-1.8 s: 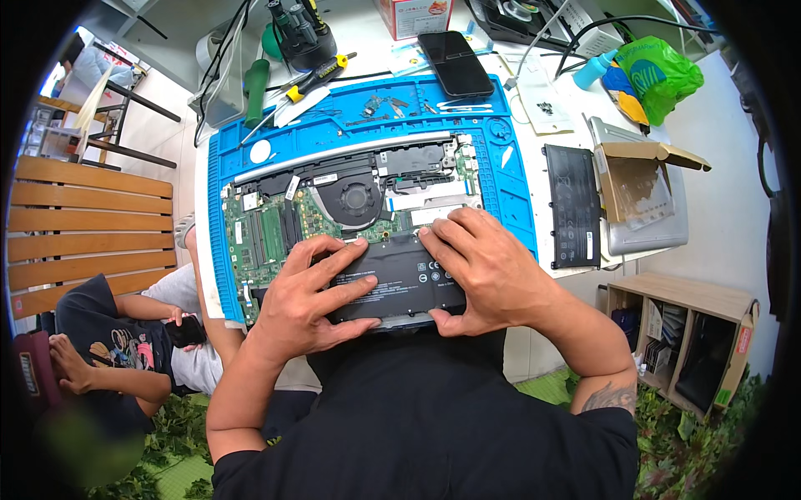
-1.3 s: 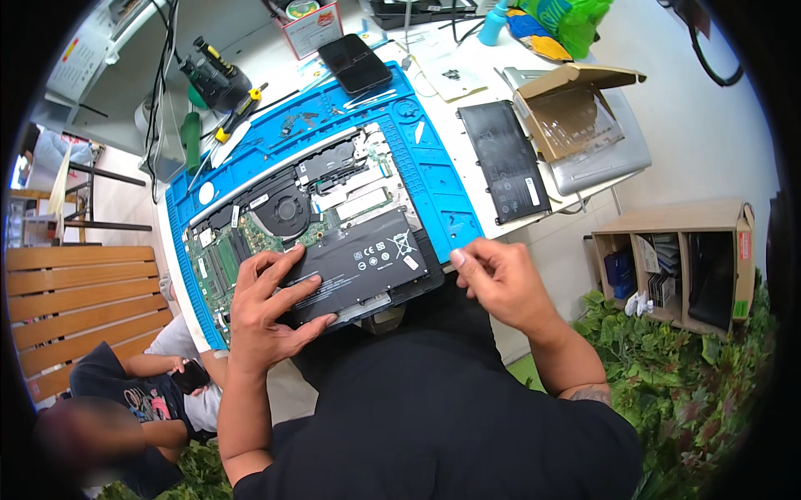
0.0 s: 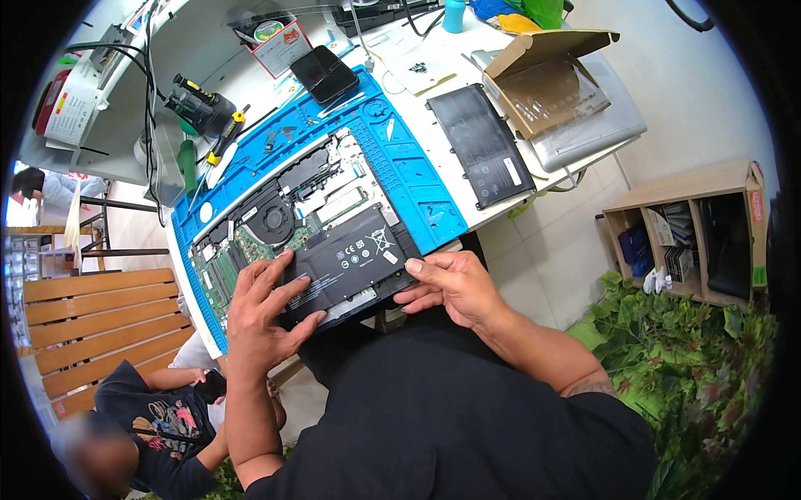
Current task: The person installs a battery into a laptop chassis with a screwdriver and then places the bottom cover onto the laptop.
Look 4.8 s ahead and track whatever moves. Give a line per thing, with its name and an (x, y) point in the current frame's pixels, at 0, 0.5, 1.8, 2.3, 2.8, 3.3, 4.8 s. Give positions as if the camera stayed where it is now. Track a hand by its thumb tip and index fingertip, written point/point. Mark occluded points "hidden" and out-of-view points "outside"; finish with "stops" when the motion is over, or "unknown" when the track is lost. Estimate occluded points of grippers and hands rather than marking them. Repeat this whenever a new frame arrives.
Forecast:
left hand: (316, 314)/(302, 281) (381, 283)/(391, 254) (383, 271)/(376, 246) (386, 271)/(382, 247) (390, 270)/(394, 251) (352, 302)/(324, 265) (288, 272)/(272, 242)
right hand: (413, 261)/(402, 276) (409, 262)/(399, 279) (420, 269)/(413, 244) (419, 257)/(411, 245) (419, 262)/(410, 227) (392, 294)/(372, 257) (354, 281)/(337, 231)

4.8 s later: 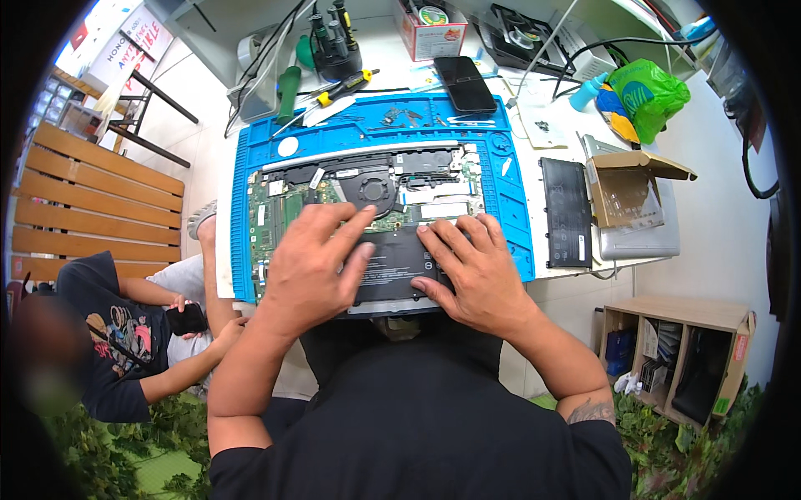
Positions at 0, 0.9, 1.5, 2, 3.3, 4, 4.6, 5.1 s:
left hand: (368, 249)/(370, 213) (339, 289)/(346, 229) (345, 280)/(346, 229) (346, 291)/(346, 231) (348, 267)/(349, 227) (349, 269)/(350, 230) (338, 268)/(337, 225) (356, 284)/(365, 257)
right hand: (420, 283)/(429, 231) (420, 285)/(424, 228) (419, 284)/(424, 225) (410, 306)/(406, 267) (375, 317)/(369, 304) (374, 316)/(368, 296) (379, 313)/(366, 290) (384, 331)/(382, 288)

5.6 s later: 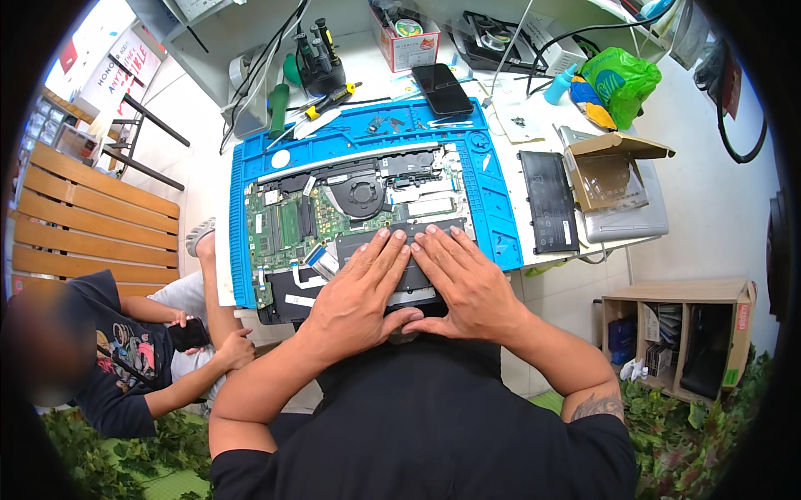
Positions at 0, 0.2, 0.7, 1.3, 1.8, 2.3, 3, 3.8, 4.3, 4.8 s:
yellow and black screwdriver: (315, 110) (315, 110) (315, 110) (315, 110) (316, 106) (305, 77) (199, 147) (220, 174) (266, 212) (268, 209)
left hand: (414, 312)/(404, 249) (416, 313)/(406, 244) (414, 313)/(408, 235) (410, 339)/(387, 249) (312, 119)/(310, 102) (306, 89)/(311, 67) (212, 146)/(157, 127) (213, 168)/(155, 152) (260, 205)/(208, 189) (263, 198)/(211, 187)
right hand: (408, 328)/(420, 246) (407, 329)/(420, 245) (406, 328)/(420, 240) (438, 322)/(450, 235) (450, 334)/(464, 258) (456, 328)/(470, 279) (472, 304)/(478, 279) (472, 296)/(478, 279) (469, 290)/(474, 281) (374, 278)/(376, 237)

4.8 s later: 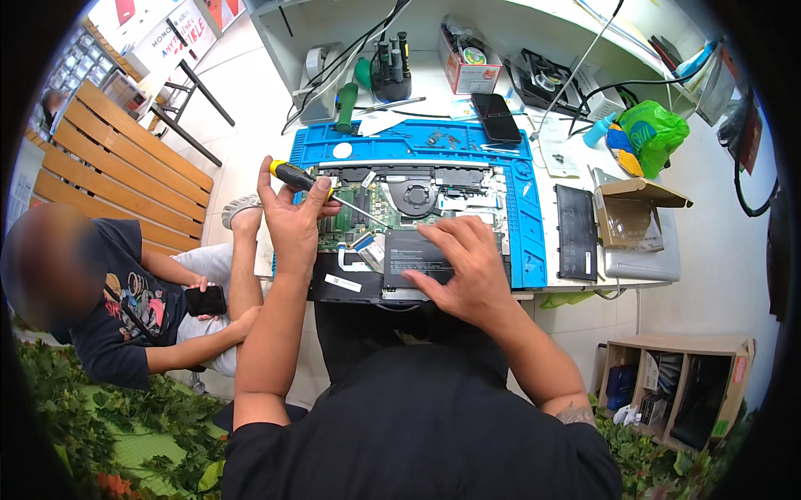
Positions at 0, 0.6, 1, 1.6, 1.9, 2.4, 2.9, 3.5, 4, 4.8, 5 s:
yellow and black screwdriver: (327, 191) (324, 196) (333, 210) (324, 188) (334, 193) (346, 190) (335, 191) (349, 191) (361, 191) (375, 193) (376, 192)
left hand: (324, 180)/(272, 160) (324, 182)/(267, 157) (349, 208)/(256, 151) (334, 185)/(258, 139) (341, 192)/(271, 145) (354, 194)/(291, 141) (344, 190)/(274, 142) (356, 191)/(292, 140) (375, 196)/(321, 134) (391, 184)/(392, 156) (390, 182)/(388, 156)
right hand: (416, 272)/(427, 234) (400, 240)/(406, 235) (401, 246)/(408, 243) (397, 308)/(407, 223) (400, 307)/(405, 231) stops

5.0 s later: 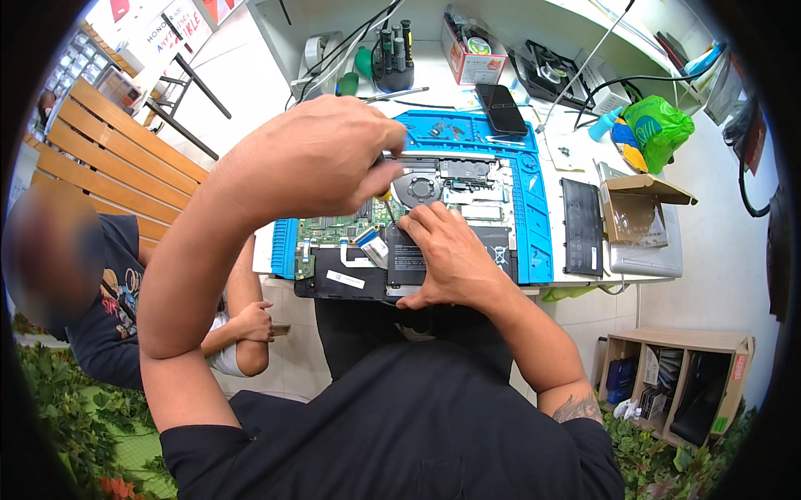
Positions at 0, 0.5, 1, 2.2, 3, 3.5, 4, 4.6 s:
yellow and black screwdriver: (382, 185) (383, 186) (381, 186) (383, 187) (268, 114) (261, 113) (360, 146) (409, 174)
left hand: (396, 175)/(394, 147) (391, 176)/(373, 166) (398, 180)/(375, 168) (394, 180)/(402, 154) (279, 112)/(221, 85) (273, 111)/(215, 88) (358, 128)/(285, 86) (413, 169)/(343, 115)
right hand: (406, 300)/(404, 225) (406, 302)/(404, 224) (406, 300)/(404, 223) (406, 300)/(403, 225) (425, 331)/(442, 258) (439, 332)/(460, 267) (461, 307)/(488, 251) (446, 303)/(472, 242)

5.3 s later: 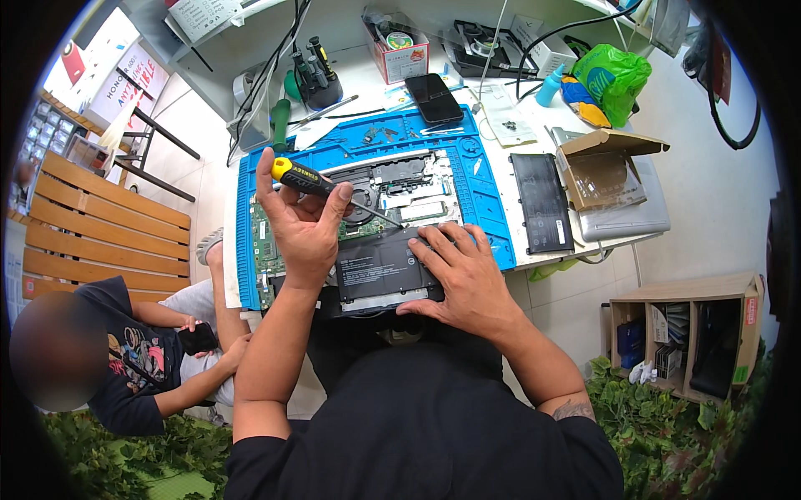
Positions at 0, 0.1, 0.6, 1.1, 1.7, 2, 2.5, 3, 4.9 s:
yellow and black screwdriver: (342, 196) (343, 197) (380, 187) (402, 187) (399, 186) (406, 180) hidden hidden (384, 184)
left hand: (344, 190)/(268, 150) (348, 193)/(271, 151) (397, 199)/(347, 123) (416, 204)/(407, 132) (408, 181)/(419, 154) (417, 170)/(416, 154) (421, 177)/(429, 163) (420, 180)/(411, 165) (404, 171)/(393, 104)
right hand: (404, 311)/(419, 244) (404, 311)/(419, 244) (404, 310)/(418, 243) (405, 310)/(419, 244) (415, 288)/(430, 240) (399, 288)/(414, 240) (378, 279)/(404, 235) (379, 286)/(400, 231) (446, 288)/(466, 240)

